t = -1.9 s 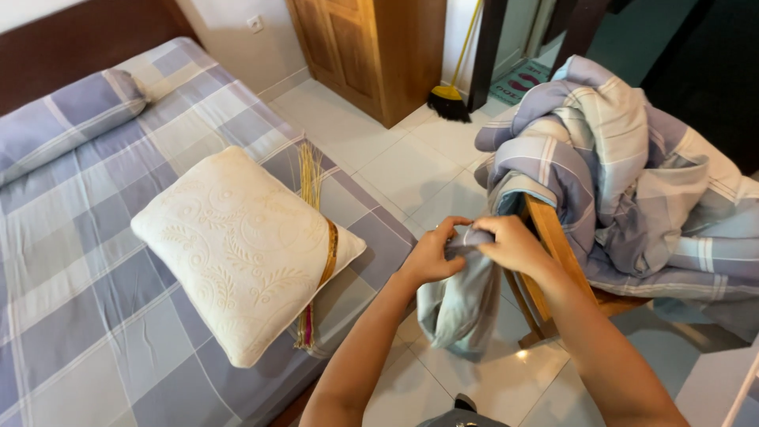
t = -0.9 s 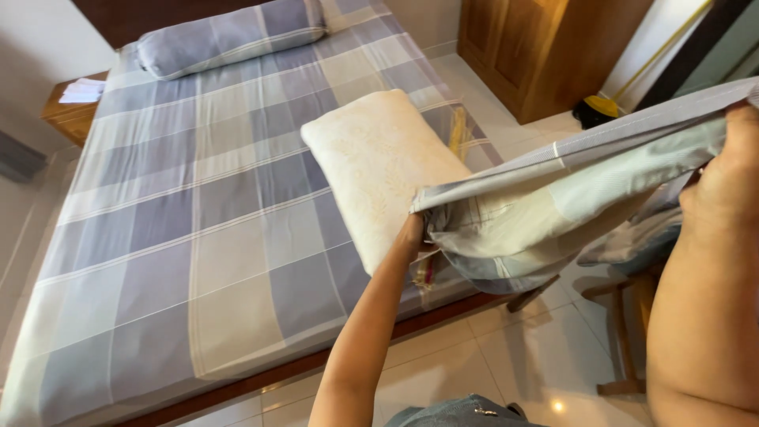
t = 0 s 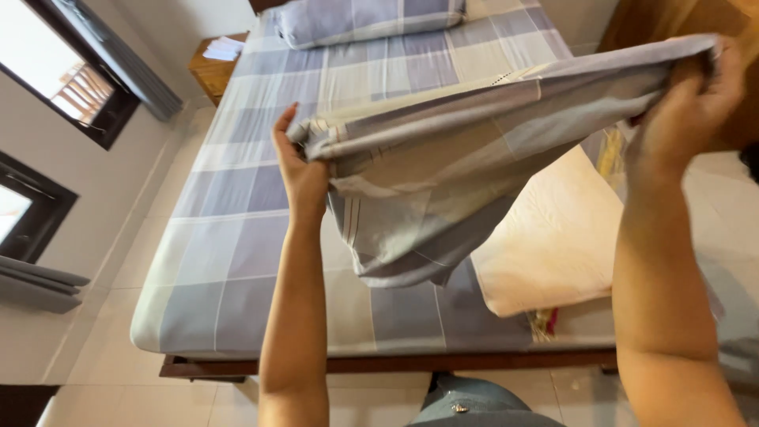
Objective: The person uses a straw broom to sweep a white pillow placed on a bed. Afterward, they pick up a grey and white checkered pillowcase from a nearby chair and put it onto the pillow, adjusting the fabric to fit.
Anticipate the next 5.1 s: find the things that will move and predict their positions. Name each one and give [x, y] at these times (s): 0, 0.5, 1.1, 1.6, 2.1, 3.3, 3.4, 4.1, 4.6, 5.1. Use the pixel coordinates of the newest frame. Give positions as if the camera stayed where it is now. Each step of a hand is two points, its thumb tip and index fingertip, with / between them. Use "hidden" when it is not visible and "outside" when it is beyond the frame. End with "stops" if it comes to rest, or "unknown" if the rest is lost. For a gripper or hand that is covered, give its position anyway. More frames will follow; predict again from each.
grey checkered pillowcase: [457, 166] [361, 154] [365, 140] [383, 174] [381, 179] [364, 150] [364, 150] [369, 151] [377, 131] [377, 131]
white embossed pillow: [555, 237] [555, 237] [555, 237] [555, 237] [550, 208] [465, 277] [469, 271] [445, 268] [474, 238] [474, 238]
straw hand broom: [610, 160] [610, 160] [610, 160] [610, 160] [610, 160] [610, 160] [610, 160] [610, 160] [597, 164] [538, 137]
left hand: [324, 149]/[299, 107] [277, 96]/[278, 74] [288, 156]/[275, 136] [344, 247]/[334, 234] [332, 261]/[326, 244] [366, 220]/[366, 214] [362, 233]/[359, 219] [336, 240]/[339, 233] [440, 190]/[438, 176] [444, 196]/[440, 185]
right hand: [665, 64]/[665, 51] [471, 36]/[462, 31] [464, 133]/[463, 126] [468, 215]/[490, 183] [479, 224]/[500, 186] [434, 312]/[436, 311] [442, 284]/[443, 282] [446, 195]/[455, 194] [558, 249]/[583, 236] [556, 215]/[560, 197]

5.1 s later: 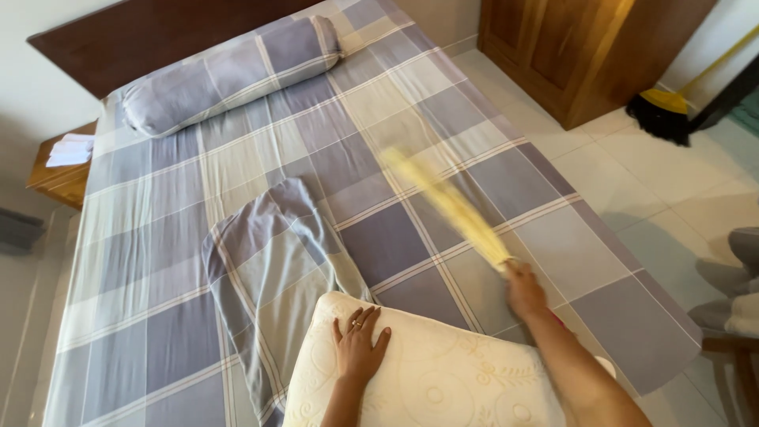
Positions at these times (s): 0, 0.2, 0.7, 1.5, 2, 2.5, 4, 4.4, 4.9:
grey checkered pillowcase: [275, 279] [275, 279] [275, 279] [283, 279] [273, 279] [266, 281] [265, 315] [270, 305] [262, 311]
white embossed pillow: [439, 382] [439, 382] [421, 411] outside outside outside outside outside outside
straw hand broom: [460, 216] [519, 208] [482, 258] stops
left hand: [384, 329]/[375, 309] [351, 327]/[332, 311] [345, 345]/[334, 352] [313, 379]/[317, 361] [301, 356]/[305, 350] [275, 330]/[275, 330] [237, 394]/[230, 374] [295, 401]/[283, 385] [299, 365]/[293, 355]
right hand: [508, 283]/[505, 261] [544, 281]/[549, 256] [357, 320]/[356, 302] [342, 384]/[349, 367] [337, 385]/[347, 368] [333, 394]/[333, 362] [398, 293]/[397, 289] [409, 271]/[410, 260] outside/[299, 404]

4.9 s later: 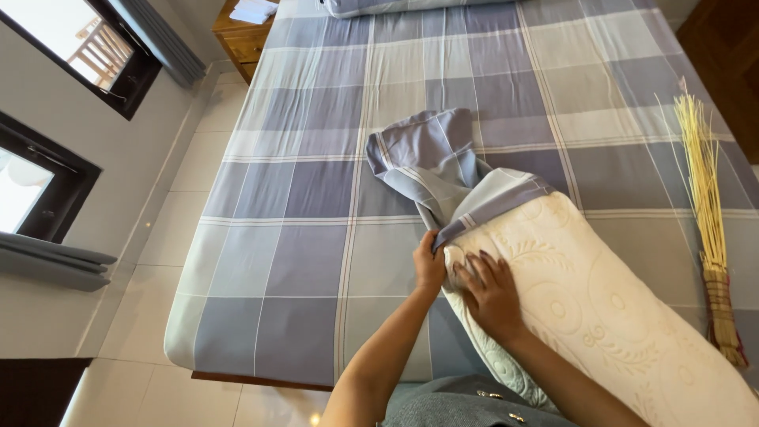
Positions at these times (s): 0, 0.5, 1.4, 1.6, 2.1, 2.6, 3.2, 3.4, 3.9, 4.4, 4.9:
grey checkered pillowcase: [448, 180] [456, 184] [440, 198] [443, 192] [492, 136] [519, 165] [521, 173] [532, 143] [533, 162] [548, 179] [568, 165]
white embossed pillow: [581, 314] [598, 323] [556, 335] [558, 327] [559, 271] [499, 298] [495, 316] [526, 315] [565, 332] [548, 317] [561, 292]
left hand: [440, 245]/[438, 235] [478, 273]/[487, 252] [417, 285]/[405, 275] [424, 282]/[411, 272] [472, 165]/[467, 149] [454, 195]/[452, 194] [456, 208]/[455, 207] [506, 172]/[500, 172] [573, 166]/[563, 166] [584, 199]/[578, 202] [633, 199]/[653, 183]
right hand: [457, 291]/[458, 264] [487, 242]/[492, 232] [619, 273]/[635, 275] [614, 276]/[627, 289] [669, 260]/[654, 271] [578, 326]/[551, 332] [585, 348]/[555, 349] [632, 350]/[591, 345] [680, 396]/[636, 370] [605, 382]/[583, 381] [700, 272]/[737, 269]

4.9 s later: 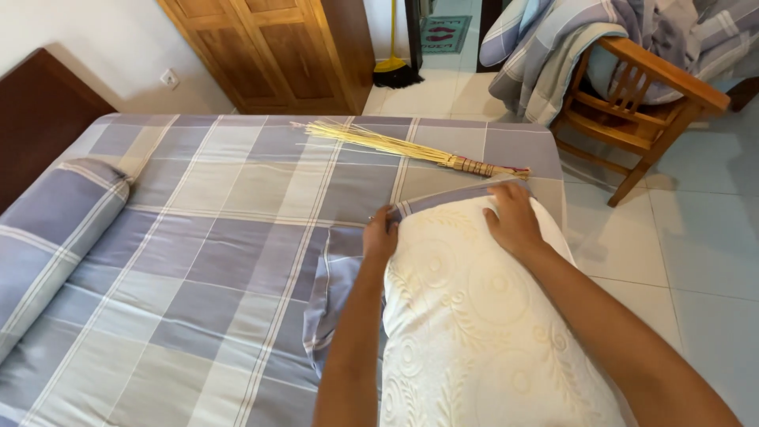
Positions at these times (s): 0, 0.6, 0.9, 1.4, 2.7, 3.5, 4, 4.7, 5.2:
grey checkered pillowcase: [346, 263] [364, 244] [388, 241] [455, 264] [465, 230] [464, 158] [481, 182] [466, 199] [493, 223]
white embossed pillow: [480, 320] [467, 326] [480, 352] [481, 383] [457, 344] [476, 347] [502, 329] [486, 325] [485, 352]
left hand: [395, 222]/[387, 205] [410, 240]/[400, 231] [419, 263]/[407, 250] [415, 270]/[413, 263] [378, 231]/[376, 221] [404, 108]/[376, 72] [478, 238]/[486, 215] [456, 254]/[464, 235] [442, 257]/[451, 237]
right hand: [488, 213]/[492, 192] [478, 210]/[481, 212] [495, 242]/[501, 248] [502, 344]/[518, 342] [513, 283]/[510, 266] [533, 281]/[532, 273] [546, 233]/[546, 226] [549, 276]/[553, 256] [558, 349]/[561, 330]

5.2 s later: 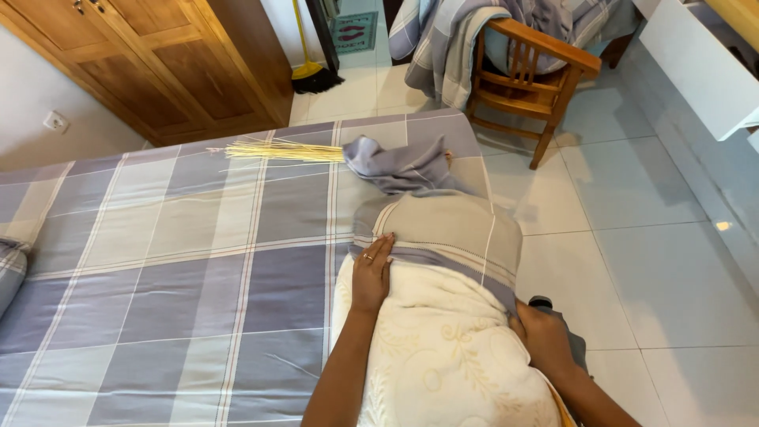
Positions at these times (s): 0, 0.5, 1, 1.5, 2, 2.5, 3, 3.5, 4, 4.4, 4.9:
grey checkered pillowcase: [429, 213] [414, 219] [414, 220] [402, 204] [338, 103] [446, 157] [441, 170] [494, 194] [519, 203] [515, 199] [505, 167]
white embossed pillow: [448, 338] [462, 368] [451, 374] [421, 351] [360, 300] [434, 304] [439, 296] [467, 296] [487, 309] [466, 280] [449, 287]
left hand: [389, 257]/[393, 236] [395, 284]/[398, 259] [353, 270]/[345, 247] [319, 252]/[310, 229] [326, 138]/[329, 82] [496, 215]/[508, 169] [490, 231]/[478, 189] [540, 287]/[529, 257] [532, 275]/[537, 256] [394, 270]/[396, 274] [365, 240]/[340, 233]
right hand: [511, 317]/[511, 298] [468, 271]/[471, 244] [407, 301]/[419, 300] [420, 295]/[430, 286] [419, 229]/[424, 214] [524, 213]/[531, 202] [527, 202]/[524, 189] [524, 244]/[532, 266] [560, 271]/[561, 271] [555, 258]/[567, 259] [545, 226]/[542, 220]

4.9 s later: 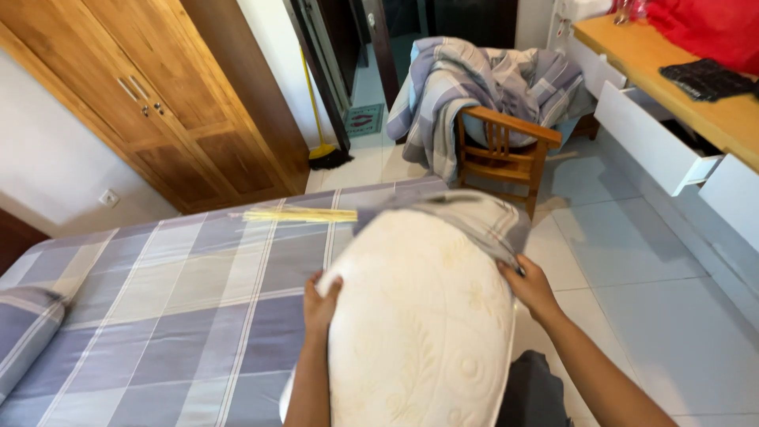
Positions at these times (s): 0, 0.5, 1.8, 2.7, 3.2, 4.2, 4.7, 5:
grey checkered pillowcase: [463, 213] [380, 194] [348, 227] [366, 236] [375, 242] [380, 255] [389, 226] [387, 229]
white embossed pillow: [417, 323] [417, 305] [419, 339] [411, 316] [413, 316] [424, 318] [439, 323] [448, 333]
left hand: [343, 279]/[323, 274] [330, 285]/[323, 280] [365, 269]/[353, 238] [335, 287]/[330, 263] [343, 307]/[332, 287] [365, 328]/[347, 324] [367, 252]/[356, 231] [407, 279]/[400, 262]
right hand: [499, 264]/[499, 260] [459, 211]/[462, 209] [381, 260]/[389, 252] [396, 277]/[391, 270] [429, 255]/[429, 248] [484, 288]/[476, 277] [473, 266]/[477, 254] [429, 256]/[419, 227]

